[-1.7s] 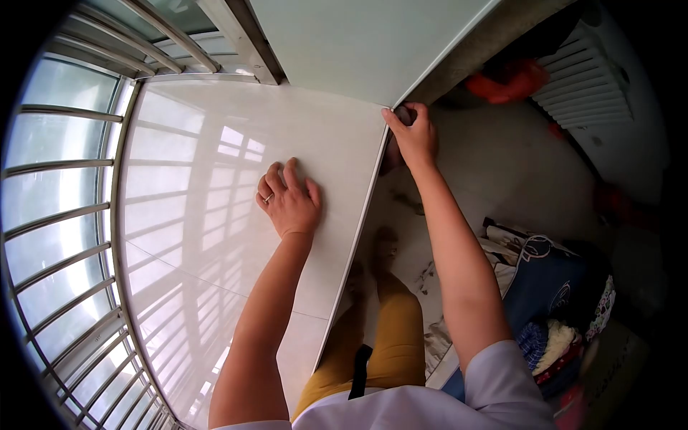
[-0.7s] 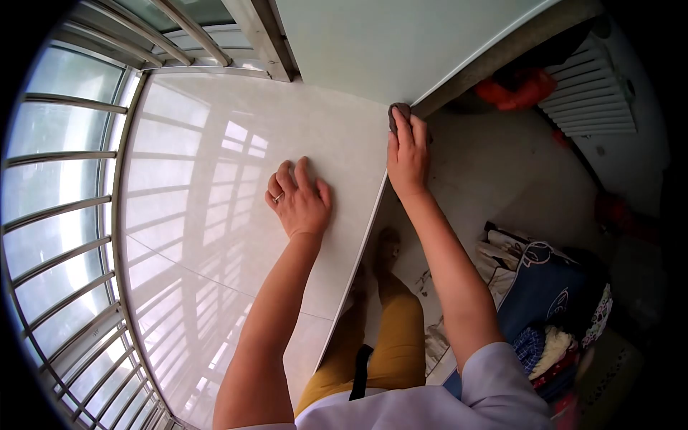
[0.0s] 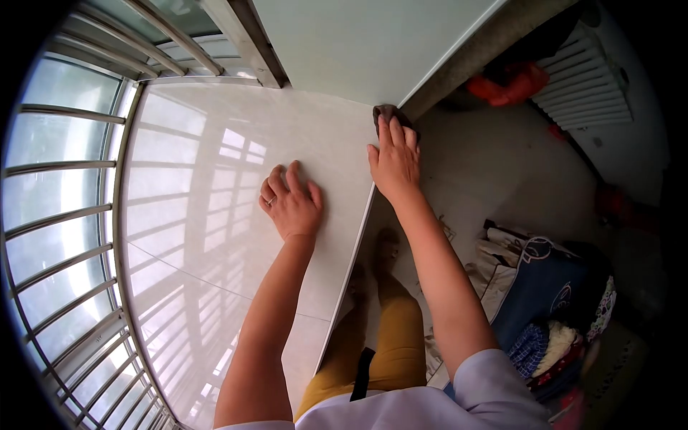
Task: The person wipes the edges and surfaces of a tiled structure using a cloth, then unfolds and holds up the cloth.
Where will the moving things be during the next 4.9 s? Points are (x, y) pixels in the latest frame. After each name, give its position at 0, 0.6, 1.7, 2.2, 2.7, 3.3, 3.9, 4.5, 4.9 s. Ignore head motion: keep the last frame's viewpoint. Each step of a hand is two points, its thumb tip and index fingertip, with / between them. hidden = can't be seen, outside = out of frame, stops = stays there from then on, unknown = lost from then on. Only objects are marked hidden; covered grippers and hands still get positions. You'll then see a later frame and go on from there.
dark brown cloth: (390, 115) (390, 116) (366, 86) (354, 103) (371, 118) (409, 136) (400, 134) (404, 132) (406, 128)
right hand: (368, 147)/(376, 118) (355, 143)/(369, 113) (341, 122)/(360, 83) (316, 135)/(320, 109) (332, 128)/(326, 106) (401, 143)/(407, 129) (415, 137)/(411, 120) (416, 137)/(415, 110) (406, 153)/(415, 107)

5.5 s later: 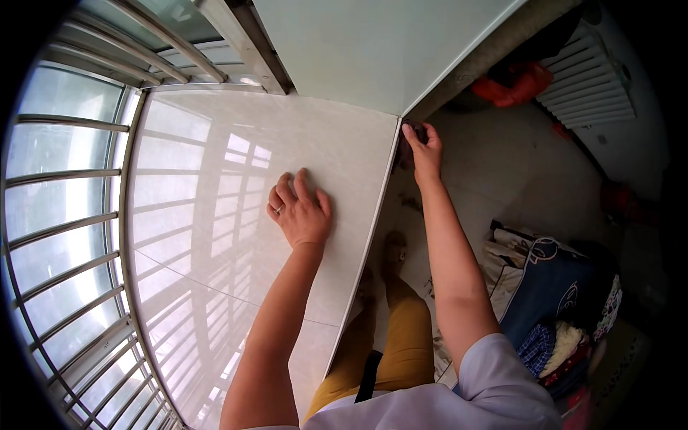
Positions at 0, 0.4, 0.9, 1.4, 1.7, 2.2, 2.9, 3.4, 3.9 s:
dark brown cloth: (416, 135) (412, 136) (408, 120) (408, 121) (409, 120) (408, 131) (407, 122) stops

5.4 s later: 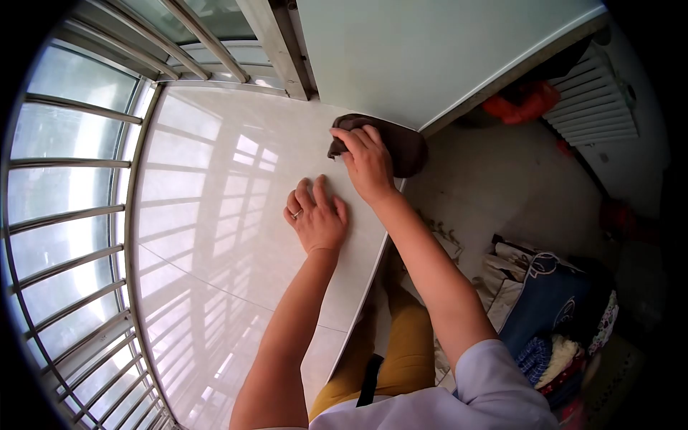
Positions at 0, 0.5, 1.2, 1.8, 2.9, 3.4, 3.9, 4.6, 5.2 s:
dark brown cloth: (387, 143) (387, 136) (445, 165) (425, 170) (407, 154) (429, 146) (421, 148) (437, 141) (444, 131)
right hand: (345, 150)/(337, 131) (347, 141)/(342, 116) (411, 159)/(403, 135) (424, 174)/(437, 155) (410, 157)/(412, 157) (418, 145)/(422, 143) (417, 146)/(420, 143) (424, 138)/(429, 132) (432, 132)/(437, 124)

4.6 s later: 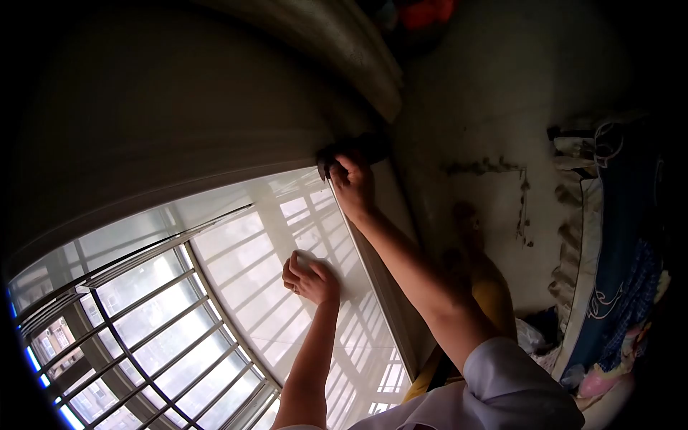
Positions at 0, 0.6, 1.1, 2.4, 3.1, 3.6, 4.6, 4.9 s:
dark brown cloth: (346, 153) (336, 146) (329, 143) (317, 137) (335, 136) (342, 141) (351, 147) (343, 140)
right hand: (331, 166)/(329, 156) (327, 159)/(321, 149) (323, 150)/(310, 136) (301, 141)/(301, 135) (319, 137)/(320, 126) (323, 139)/(323, 129) (338, 145)/(336, 141) (333, 131)/(332, 136)

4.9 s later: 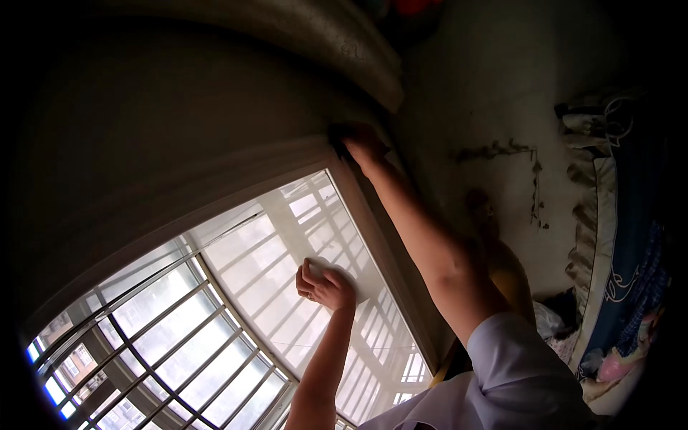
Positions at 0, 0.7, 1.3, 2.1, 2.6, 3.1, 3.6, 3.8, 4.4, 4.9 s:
dark brown cloth: (344, 139) (315, 128) (349, 148) (367, 156) (355, 139) (351, 136) (354, 136) (354, 153) (354, 145) (348, 154)
left hand: (325, 269)/(304, 262) (326, 269)/(305, 262) (326, 271)/(305, 262) (326, 269)/(305, 262) (324, 271)/(304, 262) (325, 270)/(305, 262) (325, 267)/(304, 262) (323, 251)/(304, 246) (343, 223)/(312, 222) (342, 227)/(313, 224)
right hand: (333, 130)/(333, 135) (297, 139)/(294, 129) (338, 144)/(337, 137) (343, 155)/(345, 155) (335, 145)/(337, 141) (332, 141)/(333, 135) (331, 151)/(329, 138) (337, 155)/(337, 148) (336, 159)/(340, 153) (334, 164)/(340, 156)

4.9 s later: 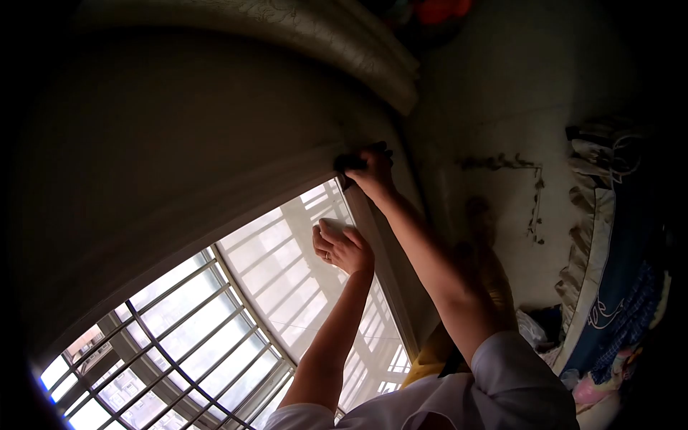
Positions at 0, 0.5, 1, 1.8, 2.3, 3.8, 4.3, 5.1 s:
dark brown cloth: (357, 162) (345, 164) (343, 155) (331, 159) (356, 164) (347, 152) (344, 167) (341, 158)
right hand: (343, 170)/(349, 163) (329, 173)/(332, 165) (329, 163)/(329, 161) (316, 160)/(316, 157) (343, 165)/(343, 159) (338, 154)/(336, 144) (329, 175)/(330, 167) (321, 156)/(322, 149)

